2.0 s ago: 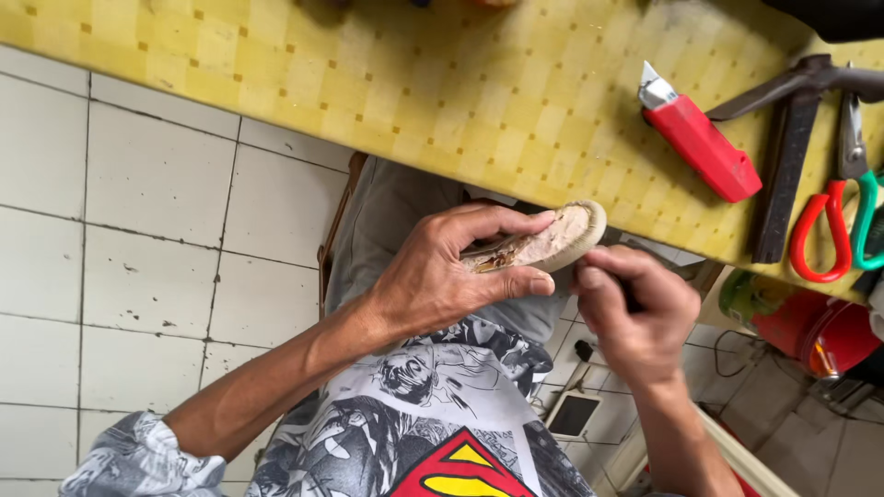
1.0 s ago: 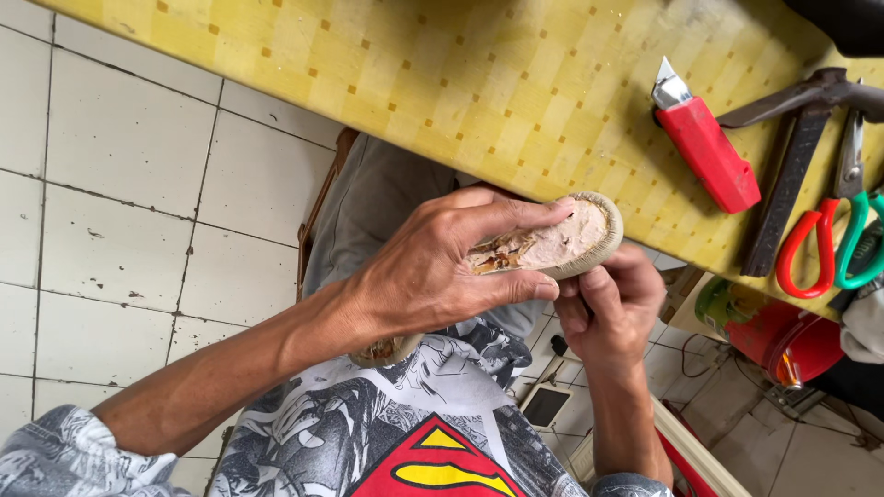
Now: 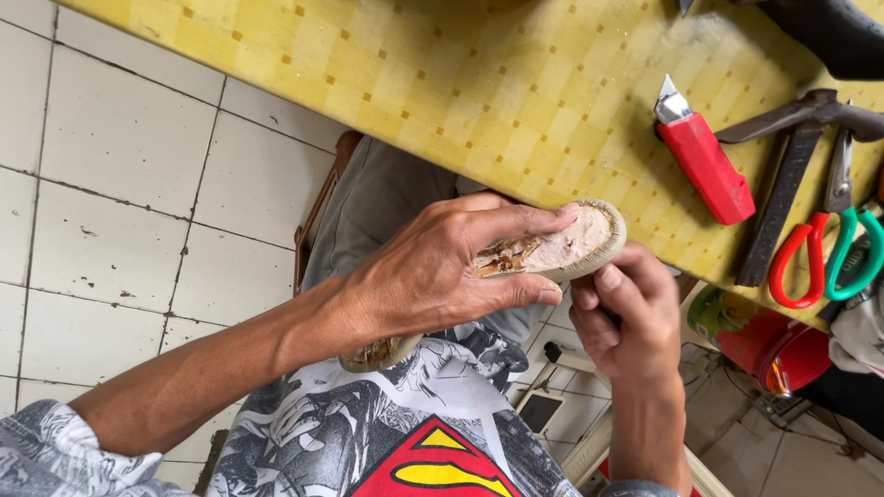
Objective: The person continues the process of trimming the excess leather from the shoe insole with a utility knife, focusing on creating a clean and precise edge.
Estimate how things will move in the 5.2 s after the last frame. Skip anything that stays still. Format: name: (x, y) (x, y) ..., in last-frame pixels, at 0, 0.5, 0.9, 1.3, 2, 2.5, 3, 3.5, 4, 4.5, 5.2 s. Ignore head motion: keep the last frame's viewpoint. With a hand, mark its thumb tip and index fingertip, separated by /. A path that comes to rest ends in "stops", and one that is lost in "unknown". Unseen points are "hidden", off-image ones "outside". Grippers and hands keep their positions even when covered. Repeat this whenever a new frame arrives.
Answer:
beige leather-covered insole: (508, 258) (509, 260) (498, 259) (511, 244) (470, 282) (442, 292) (406, 291) (487, 299) (494, 288) (498, 278) (513, 292)
wooden-handled awl: (624, 302) (633, 296) (630, 280) (635, 282) (624, 271) (630, 272) (531, 217) (579, 273) (625, 328) (618, 301) (644, 324)
left hand: (550, 303)/(570, 216) (553, 291)/(569, 209) (543, 292)/(568, 205) (530, 268)/(556, 206) (517, 262)/(546, 210) (500, 273)/(526, 246) (491, 241)/(516, 259) (519, 301)/(530, 247) (534, 319)/(535, 254) (529, 320)/(529, 252) (543, 318)/(542, 251)
right hand: (610, 281)/(592, 274) (601, 288)/(604, 263) (601, 275)/(593, 262) (584, 273)/(584, 244) (584, 266)/(580, 237) (574, 273)/(565, 251) (551, 249)/(544, 236) (575, 295)/(570, 259) (573, 304)/(584, 288) (572, 292)/(579, 280) (636, 342)/(631, 325)

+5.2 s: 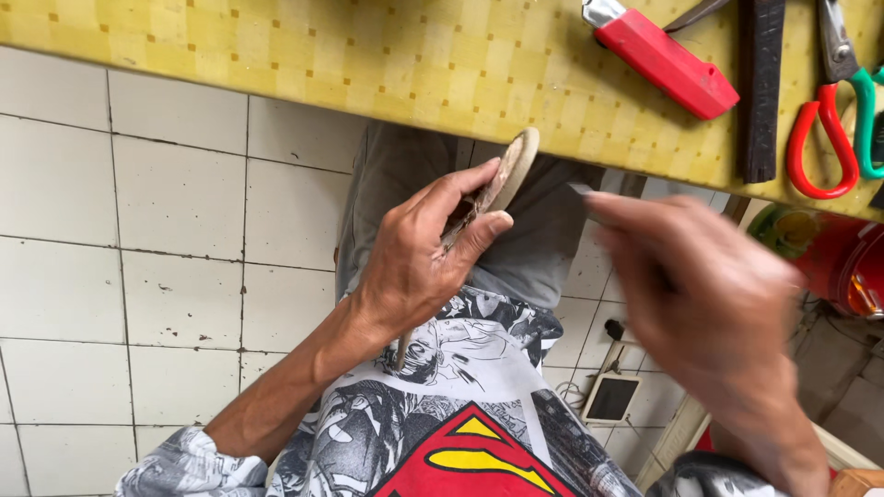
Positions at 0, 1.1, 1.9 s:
beige leather-covered insole: (477, 214) (371, 262) (215, 122)
wooden-handled awl: (608, 214) (599, 262) (816, 128)
left hand: (507, 230)/(499, 171) (476, 275)/(482, 211) (366, 190)/(380, 138)
right hand: (605, 234)/(594, 217) (606, 225)/(583, 216) (786, 134)/(824, 62)

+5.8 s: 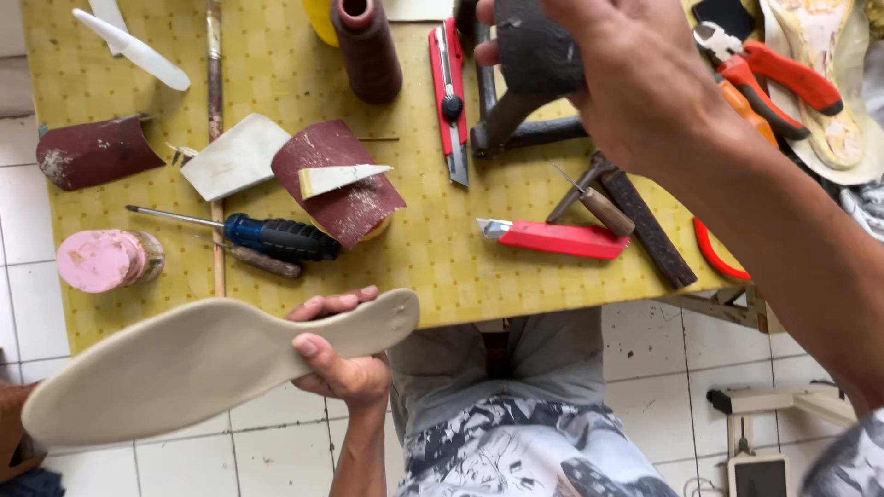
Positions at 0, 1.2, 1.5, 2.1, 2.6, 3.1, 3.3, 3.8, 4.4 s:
beige leather-covered insole: (214, 364) (272, 315) (281, 323) (297, 307) (265, 299) (292, 279) (330, 292) (336, 311) (326, 323)
black iron cobbler's anvil: (528, 86) (641, 51) (641, 51) (641, 51) (641, 51) (641, 51) (641, 51) hidden hidden
pronged metal ornament: hidden hidden outside (449, 46) (582, 224) (582, 328) (572, 362) (588, 353) (573, 352)
left hand: (303, 348)/(318, 315) (345, 311)/(368, 281) (343, 315)/(373, 286) (348, 307)/(378, 277) (339, 305)/(367, 270) (366, 321)/(416, 280) (397, 337)/(453, 289) (408, 352)/(467, 302) (415, 361)/(465, 306)
right hand: outside (470, 19)/outside outside (468, 54)/(469, 48) (587, 242)/(571, 222) (596, 334)/(589, 325) (589, 367)/(580, 357) (606, 366)/(596, 351) (585, 359)/(578, 351)

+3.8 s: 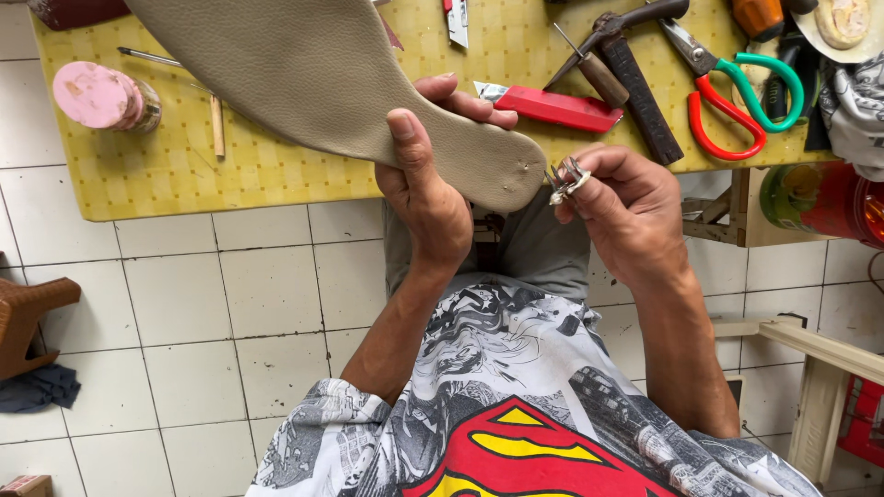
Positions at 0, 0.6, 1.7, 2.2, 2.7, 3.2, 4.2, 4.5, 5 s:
beige leather-covered insole: (331, 83) (323, 98) (272, 132) (275, 134) (273, 200) (278, 228) (285, 242) (292, 244) (300, 237)
pronged metal ornament: (566, 181) (553, 188) (518, 208) (517, 211) (522, 203) (512, 210) (510, 233) stops
left hand: (398, 127)/(455, 97) (404, 140)/(453, 106) (396, 168)/(434, 130) (397, 165)/(424, 131) (394, 205)/(449, 166) (388, 229)/(439, 185) (369, 246)/(421, 215) (368, 247)/(425, 218) (369, 242)/(429, 219)
right hand: (581, 193)/(575, 183) (564, 196)/(558, 191) (537, 214)/(530, 206) (534, 213)/(530, 208) (539, 210)/(529, 205) (527, 220)/(511, 215) (515, 246)/(498, 234) stops

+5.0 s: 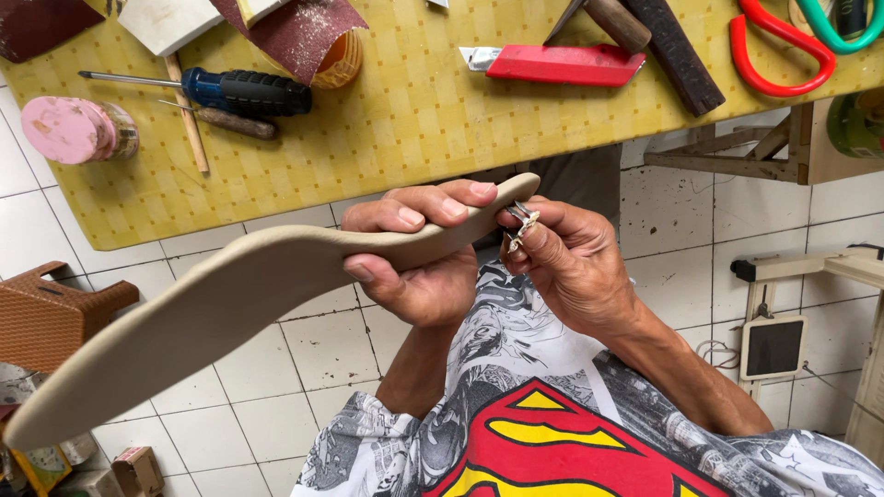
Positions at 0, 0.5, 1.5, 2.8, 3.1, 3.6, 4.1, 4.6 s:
beige leather-covered insole: (269, 283) (293, 286) (265, 284) (377, 172) (384, 149) (432, 126) (436, 127) (439, 127)
pronged metal ornament: (521, 226) (528, 227) (510, 247) (519, 261) (525, 245) hidden hidden hidden
left hand: (347, 275)/(412, 238) (360, 284)/(427, 248) (362, 287)/(428, 243) (399, 213)/(463, 184) (412, 184)/(466, 151) (493, 163)/(449, 130) (496, 153)/(444, 123) (492, 179)/(463, 127)
right hand: (527, 237)/(506, 226) (535, 235)/(515, 229) (521, 251)/(499, 207) (519, 278)/(500, 208) (536, 260)/(497, 225) (538, 239)/(511, 218) (560, 230)/(513, 213) (544, 287)/(559, 212)

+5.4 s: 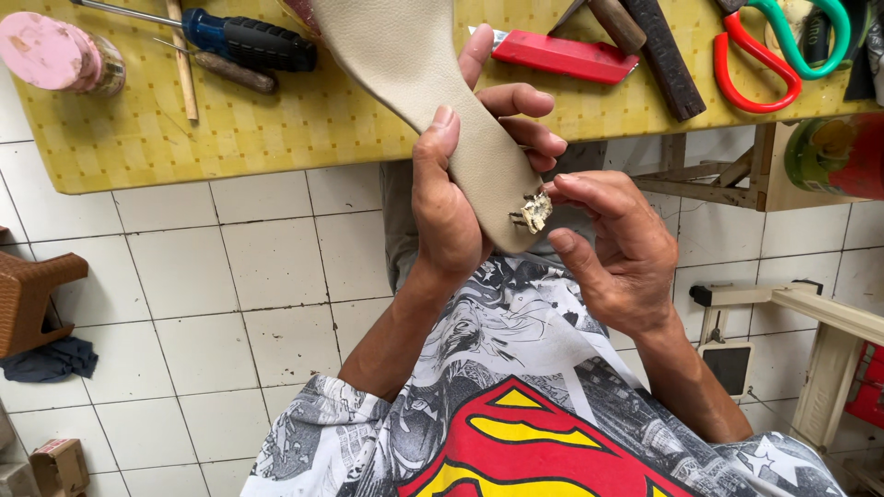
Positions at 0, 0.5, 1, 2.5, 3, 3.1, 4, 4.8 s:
beige leather-covered insole: (421, 76) (422, 67) (409, 68) (416, 44) (435, 34) (435, 31) (429, 38) (440, 41)
pronged metal ornament: (533, 211) (524, 212) (526, 202) hidden (544, 179) (545, 178) (533, 176) (531, 165)
left hand: (447, 120)/(486, 43) (448, 113)/(497, 35) (443, 111)/(481, 41) (501, 139)/(459, 86) (499, 129)/(489, 65) (501, 128)/(491, 63) (490, 127)/(481, 63) (465, 93)/(485, 34)
right hand: (559, 242)/(563, 188) (554, 240)/(563, 187) (522, 274)/(550, 189) (543, 213)/(525, 164) (525, 229)/(559, 170) (524, 229)/(559, 170) (512, 226)/(544, 165) (527, 223)/(557, 157)

